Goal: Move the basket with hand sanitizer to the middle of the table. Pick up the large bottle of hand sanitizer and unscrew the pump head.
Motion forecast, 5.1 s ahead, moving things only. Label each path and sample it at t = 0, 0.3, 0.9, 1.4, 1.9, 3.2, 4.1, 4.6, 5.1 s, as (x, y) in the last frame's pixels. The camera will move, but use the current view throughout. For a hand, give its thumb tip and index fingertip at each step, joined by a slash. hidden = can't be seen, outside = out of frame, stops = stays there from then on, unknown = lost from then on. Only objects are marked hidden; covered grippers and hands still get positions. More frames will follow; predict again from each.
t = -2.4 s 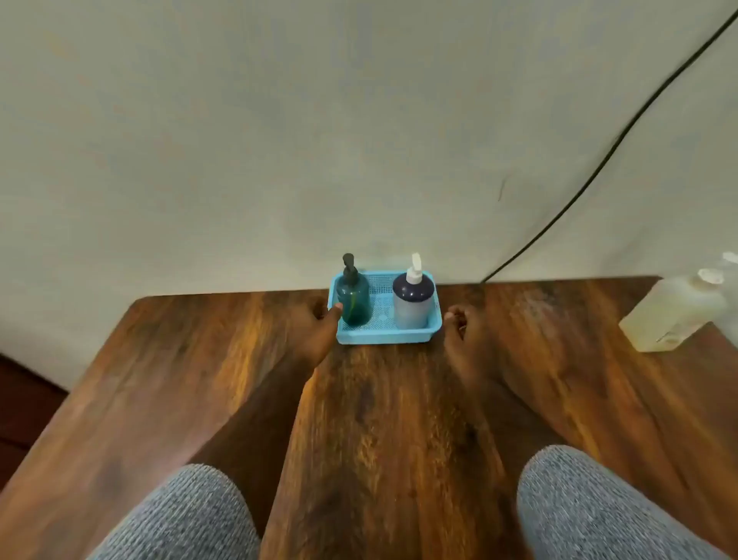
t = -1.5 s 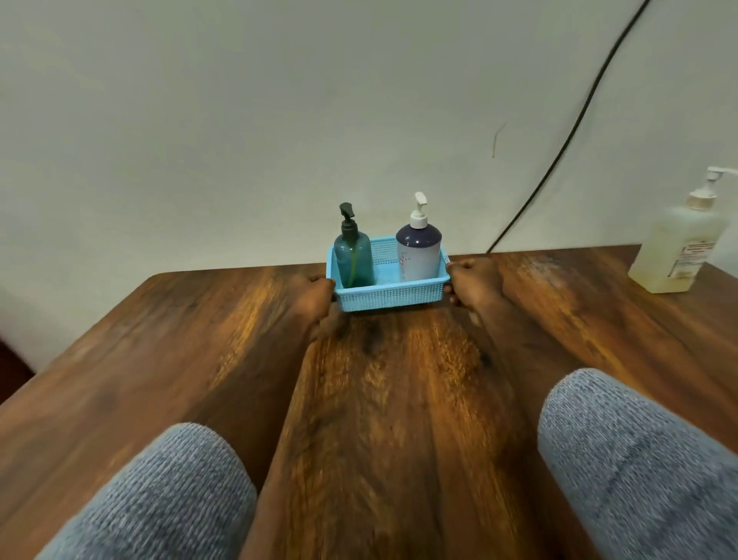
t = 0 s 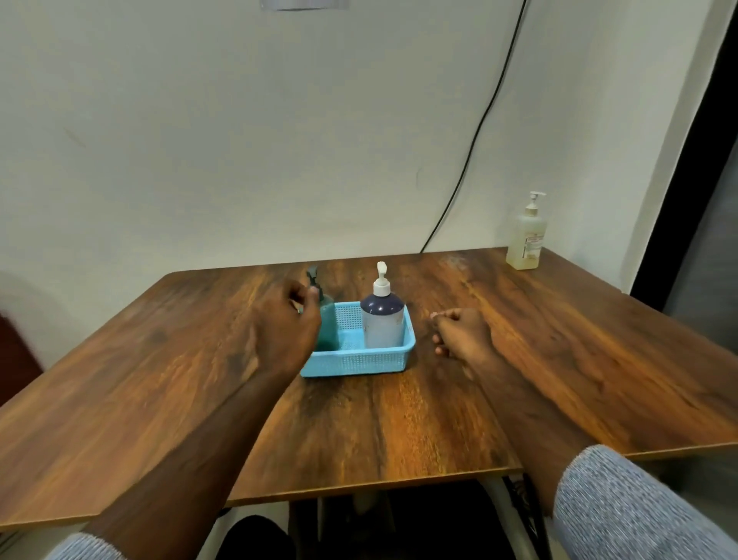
large translucent sanitizer bottle: (526, 241) (526, 241) (526, 241) (521, 244) (525, 253) (581, 318) (570, 322) stops
white pump head with tube: (533, 206) (533, 206) (533, 206) (530, 208) (535, 214) (598, 263) (587, 265) stops
left hand: (312, 287)/(310, 299) (471, 243)/(464, 255) (500, 224)/(497, 229) (482, 231)/(480, 236) (480, 233)/(481, 236) (570, 346)/(536, 304) (582, 339)/(562, 303) (573, 341)/(561, 309) (574, 340)/(562, 307)
right hand: (436, 312)/(432, 324) (504, 269)/(499, 271) (540, 238)/(553, 234) (508, 231)/(539, 224) (515, 239)/(541, 232) (601, 300)/(600, 312) (568, 264)/(584, 264) (578, 264)/(604, 254) (588, 264)/(588, 262)

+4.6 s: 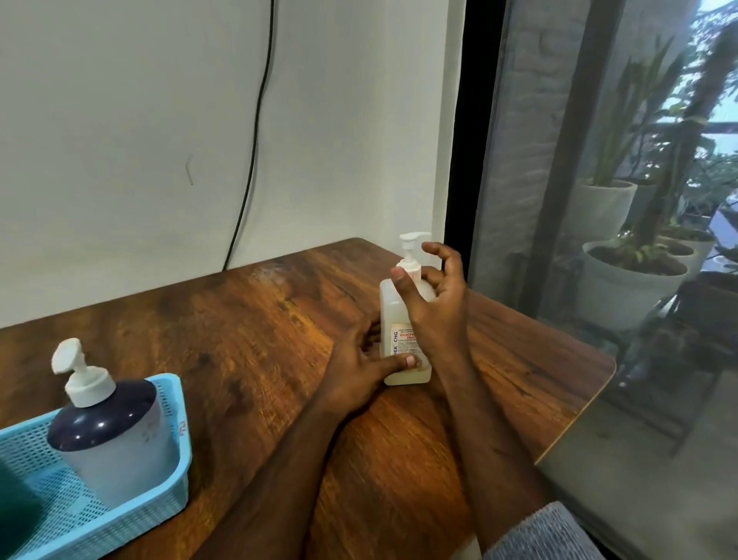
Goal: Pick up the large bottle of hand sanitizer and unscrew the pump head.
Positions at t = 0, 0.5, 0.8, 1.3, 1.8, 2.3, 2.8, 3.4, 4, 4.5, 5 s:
white pump head with tube: (409, 263) (407, 261) (409, 262) (409, 260) (409, 259) (422, 228) (469, 132) (460, 306) (458, 320) stops
left hand: (414, 358)/(393, 317) (414, 356)/(394, 315) (414, 354)/(393, 314) (413, 356)/(394, 315) (412, 356)/(395, 317) (416, 356)/(396, 314) (418, 353)/(390, 313) (420, 344)/(384, 308) (411, 355)/(374, 317) (299, 411)/(295, 427) (8, 511)/(3, 529)
right hand: (399, 264)/(423, 245) (410, 262)/(409, 258) (399, 267)/(416, 257) (412, 265)/(411, 255) (412, 266)/(413, 253) (419, 239)/(424, 233) (464, 137)/(475, 132) (455, 304)/(462, 296) (441, 323)/(455, 312) (322, 391)/(329, 402) (113, 466)/(161, 396)

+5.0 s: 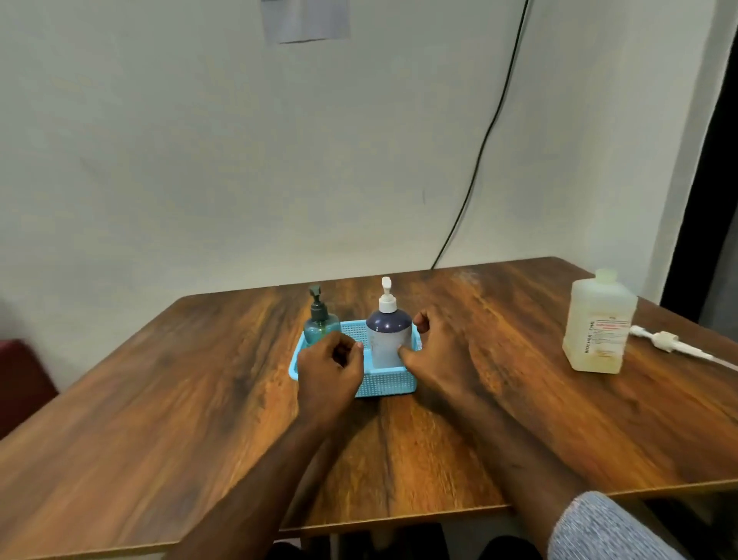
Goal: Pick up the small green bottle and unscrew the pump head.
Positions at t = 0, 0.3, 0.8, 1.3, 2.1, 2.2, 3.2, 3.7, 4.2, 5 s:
small green bottle: (322, 333) (322, 333) (322, 333) (324, 327) (472, 342) (474, 336) (470, 333) (470, 333) (469, 335) (462, 329)
dark green pump head with yellow tube: (317, 306) (317, 306) (317, 306) (318, 294) (482, 307) (490, 295) (482, 287) (477, 288) (474, 282) (504, 234)
left hand: (359, 345)/(359, 350) (362, 344)/(361, 345) (336, 325)/(320, 323) (344, 329)/(315, 309) (502, 361)/(468, 308) (501, 352)/(467, 301) (485, 338)/(461, 304) (484, 338)/(463, 305) (482, 334)/(477, 312) (479, 339)/(454, 301)
right hand: (391, 348)/(414, 321) (391, 345)/(412, 316) (385, 340)/(406, 308) (361, 332)/(379, 303) (496, 304)/(493, 299) (480, 303)/(491, 294) (478, 301)/(493, 290) (485, 304)/(501, 289) (479, 301)/(496, 288) (506, 246)/(516, 235)

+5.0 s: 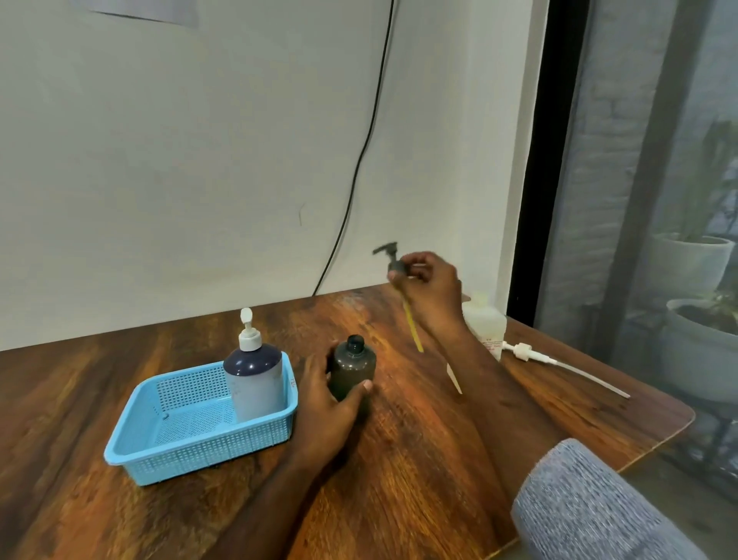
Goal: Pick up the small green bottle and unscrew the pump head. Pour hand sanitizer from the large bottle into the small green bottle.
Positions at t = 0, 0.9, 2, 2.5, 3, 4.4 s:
small green bottle: (352, 372) (356, 370) (373, 379) (382, 382) (377, 385) (369, 389)
large translucent sanitizer bottle: (484, 331) (484, 331) (460, 344) (434, 349) (428, 352) (428, 353)
dark green pump head with yellow tube: (398, 268) (416, 387) stops
left hand: (371, 382)/(341, 340) (376, 384)/(347, 341) (393, 400)/(371, 347) (399, 391)/(377, 345) (395, 399)/(369, 345) (383, 400)/(361, 354)
right hand: (390, 274)/(400, 263) (412, 334)/(414, 325) (438, 355)/(482, 325) (414, 371)/(451, 328) (413, 381)/(443, 330) (418, 379)/(439, 328)

